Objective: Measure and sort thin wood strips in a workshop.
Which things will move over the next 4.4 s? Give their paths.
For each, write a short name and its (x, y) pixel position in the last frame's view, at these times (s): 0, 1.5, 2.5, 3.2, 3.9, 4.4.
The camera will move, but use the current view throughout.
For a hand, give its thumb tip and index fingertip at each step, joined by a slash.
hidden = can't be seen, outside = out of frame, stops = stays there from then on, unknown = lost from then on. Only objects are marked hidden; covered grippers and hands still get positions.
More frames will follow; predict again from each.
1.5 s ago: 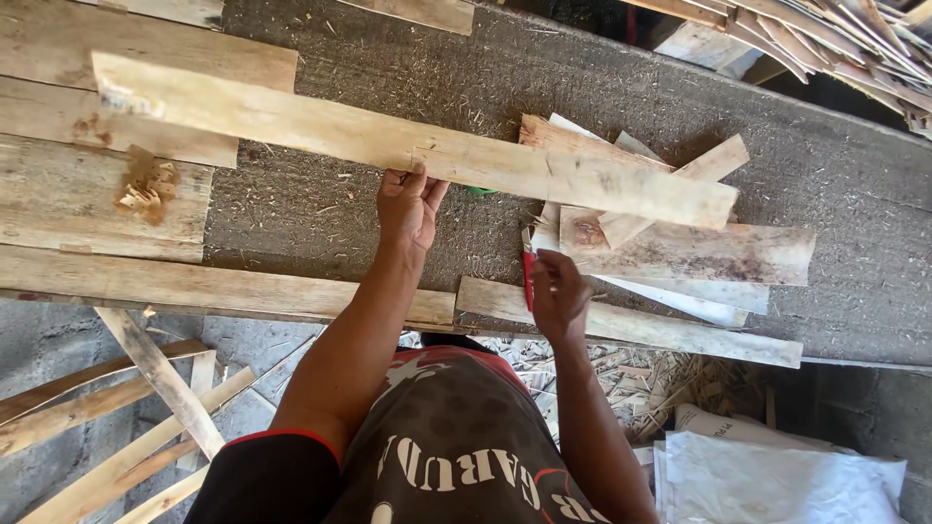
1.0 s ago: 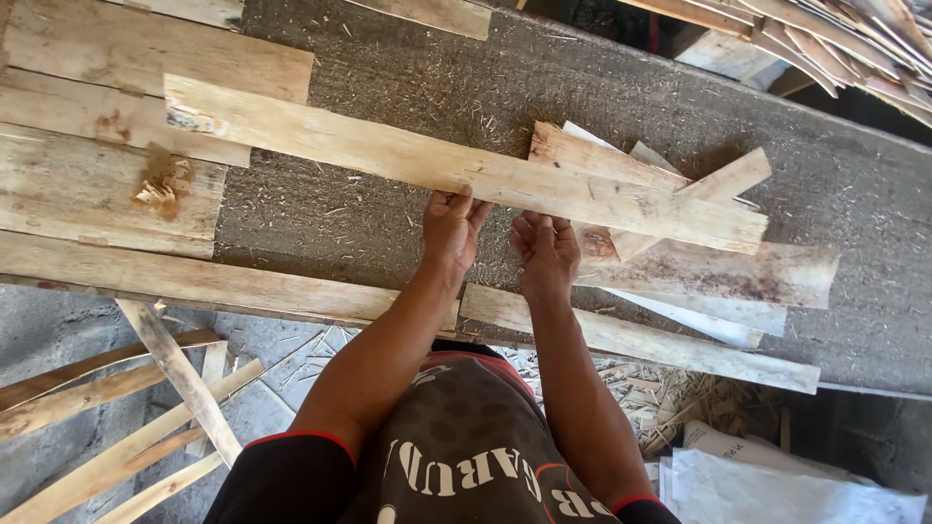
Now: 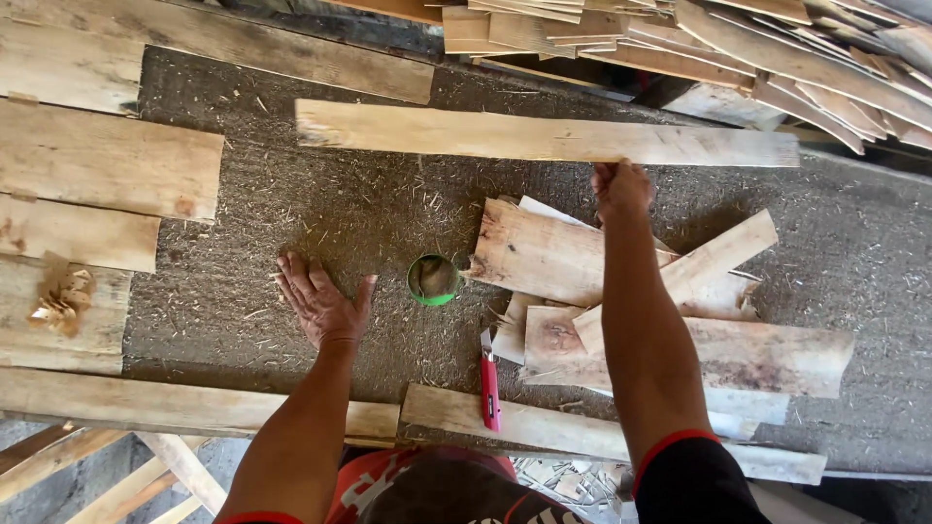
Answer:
long pale wood strip with a dark-stained end: (548, 140) (635, 136) (642, 129) (641, 126) (632, 132) (627, 131)
right hand: (629, 156)/(614, 156) (693, 160)/(684, 165) (572, 133)/(574, 100) (576, 121)/(568, 98) (468, 128)/(463, 88) (472, 114)/(450, 86)

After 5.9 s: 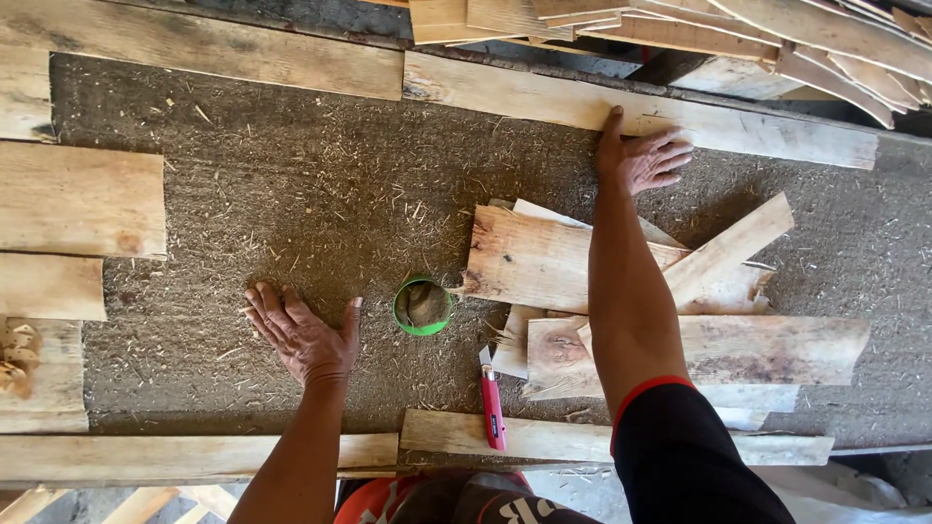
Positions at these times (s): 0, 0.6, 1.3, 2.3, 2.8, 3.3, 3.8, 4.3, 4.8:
tapered greyish wood strip: (604, 444) (604, 444) (604, 444) (604, 444) (616, 449) (626, 443) (624, 434) (624, 436) (638, 450)
left hand: (354, 298)/(277, 284) (354, 295)/(276, 281) (359, 293)/(278, 279) (394, 477)/(385, 458) (406, 479)/(405, 462) (396, 473)/(401, 466) (389, 442)/(391, 427) (401, 433)/(396, 413) (420, 427)/(421, 421)
right hand: (615, 107)/(685, 129) (615, 105)/(683, 130) (656, 141)/(711, 141) (560, 418)/(564, 401) (521, 452)/(520, 427) (534, 433)/(518, 411) (545, 429)/(526, 414) (529, 453)/(535, 427) (538, 456)/(555, 436)

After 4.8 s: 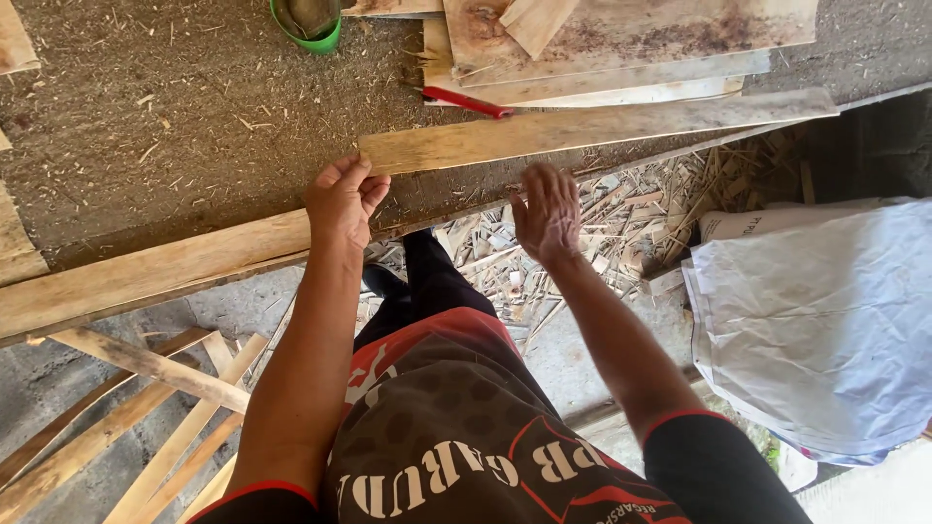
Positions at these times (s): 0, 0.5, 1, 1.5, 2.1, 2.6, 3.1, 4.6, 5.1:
tapered greyish wood strip: (600, 125) (606, 114) (620, 115) (622, 116) (623, 149) (616, 153) (612, 154) (585, 161) (589, 158)
pile of short veneer offcuts: (612, 36) (611, 22) (604, 14) (563, 23) (573, 0) outside (591, 21) stops
left hand: (364, 157)/(366, 157) (362, 157)/(363, 151) (386, 190)/(386, 185) (391, 187)/(390, 182) (389, 235)/(387, 229) (387, 232)/(386, 225) (383, 225)/(380, 220) (368, 249)/(364, 248) (371, 265)/(362, 254)
right hand: (512, 194)/(523, 171) (502, 116)/(534, 76) (590, 71)/(646, 88) (559, 99)/(605, 76) (613, 77)/(652, 72) (596, 53)/(648, 54) (550, 129)/(549, 116) (501, 208)/(475, 158) (500, 211)/(475, 163)

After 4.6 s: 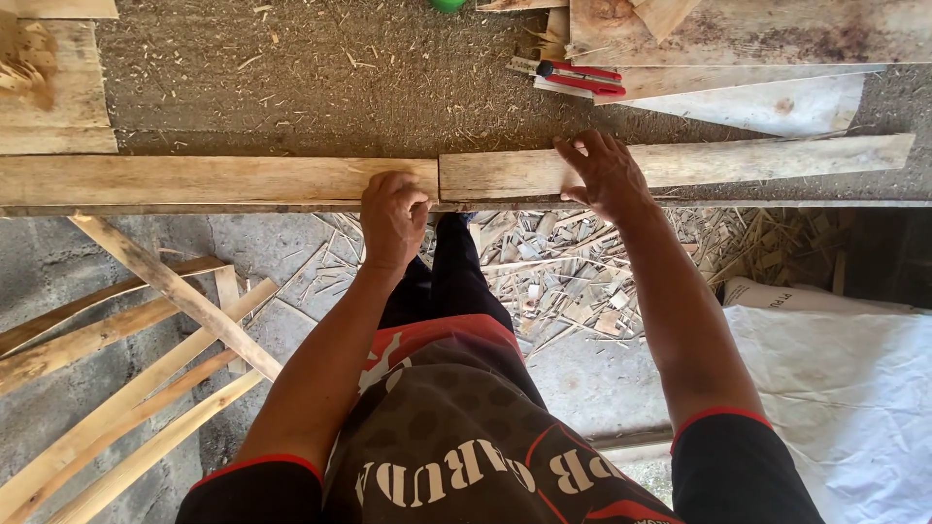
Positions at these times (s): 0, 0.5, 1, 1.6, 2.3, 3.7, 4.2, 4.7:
tapered greyish wood strip: (674, 164) (673, 165) (671, 172) (671, 178) (665, 177) (657, 173) (667, 179) (667, 179)
left hand: (428, 202)/(425, 199) (426, 218)/(422, 204) (422, 225)/(434, 193) (420, 222)/(435, 191) (422, 230)/(427, 201) (434, 234)/(428, 189) (431, 221)/(426, 180) (432, 219)/(429, 180)
right hand: (564, 197)/(554, 140) (563, 199)/(553, 144) (563, 196)/(551, 144) (564, 191)/(548, 155) (499, 179)/(484, 162) (426, 153)/(441, 153) (474, 151)/(460, 137) (508, 146)/(505, 150)

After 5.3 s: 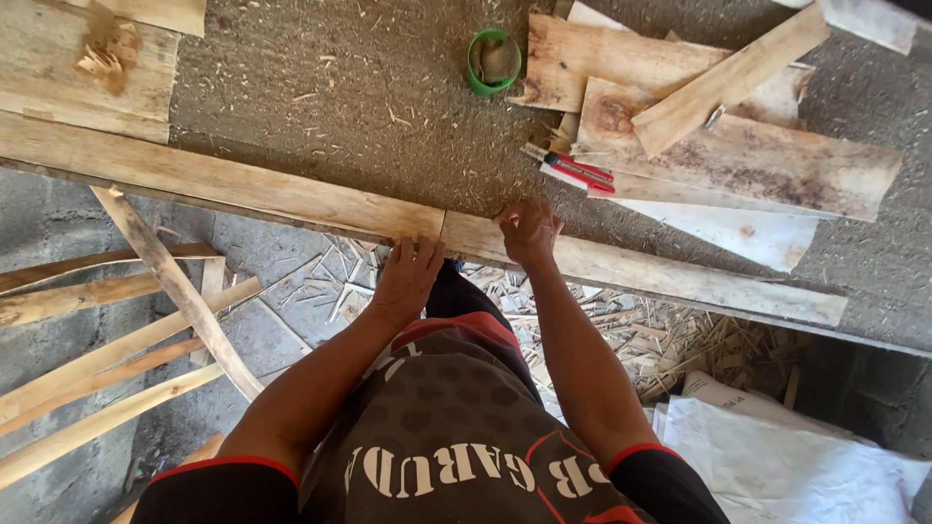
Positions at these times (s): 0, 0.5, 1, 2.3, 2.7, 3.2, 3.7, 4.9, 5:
small piece of brown paper tape: hidden hidden hidden (104, 90) (205, 106) (418, 104) (496, 67) stops
left hand: (430, 269)/(438, 236) (434, 271)/(437, 244) (438, 282)/(437, 250) (85, 86)/(91, 89) (205, 104)/(203, 103) (401, 99)/(405, 91) (489, 61)/(486, 42) (495, 49)/(480, 20) (493, 56)/(479, 27)
right hand: (503, 222)/(500, 225) (488, 234)/(492, 229) (468, 256)/(457, 246) (471, 267)/(473, 263) (368, 179)/(369, 183) (442, 110)/(437, 106) (504, 72)/(508, 68) (514, 63)/(532, 48) (514, 65)/(530, 51)

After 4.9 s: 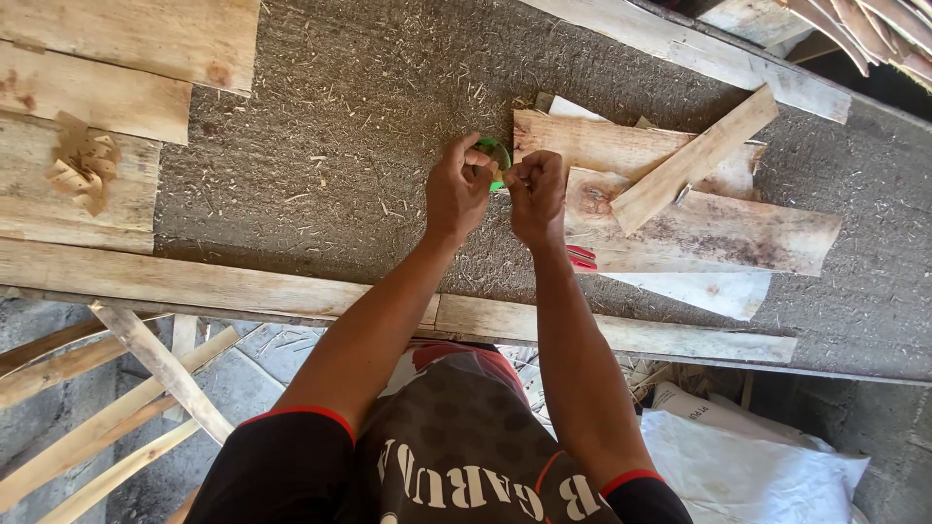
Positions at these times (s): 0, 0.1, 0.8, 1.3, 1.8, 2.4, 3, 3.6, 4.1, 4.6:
small piece of brown paper tape: (499, 175) (498, 174) (491, 168) (481, 233) (483, 333) (459, 328) (457, 319) stops
left hand: (492, 162)/(475, 135) (490, 167)/(474, 138) (483, 159)/(465, 141) (482, 232)/(467, 197) (427, 333)/(423, 322) (429, 366)/(440, 346) (429, 357)/(442, 331) (432, 356)/(440, 325) (431, 349)/(449, 323) (429, 349)/(441, 322)
right hand: (511, 174)/(528, 163) (511, 174)/(526, 164) (499, 213)/(501, 162) (496, 234)/(493, 234) (489, 331)/(490, 331) (467, 332)/(472, 328) (464, 322)/(469, 321) (462, 319)/(468, 316) (465, 319)/(470, 315) (467, 313)/(473, 312)

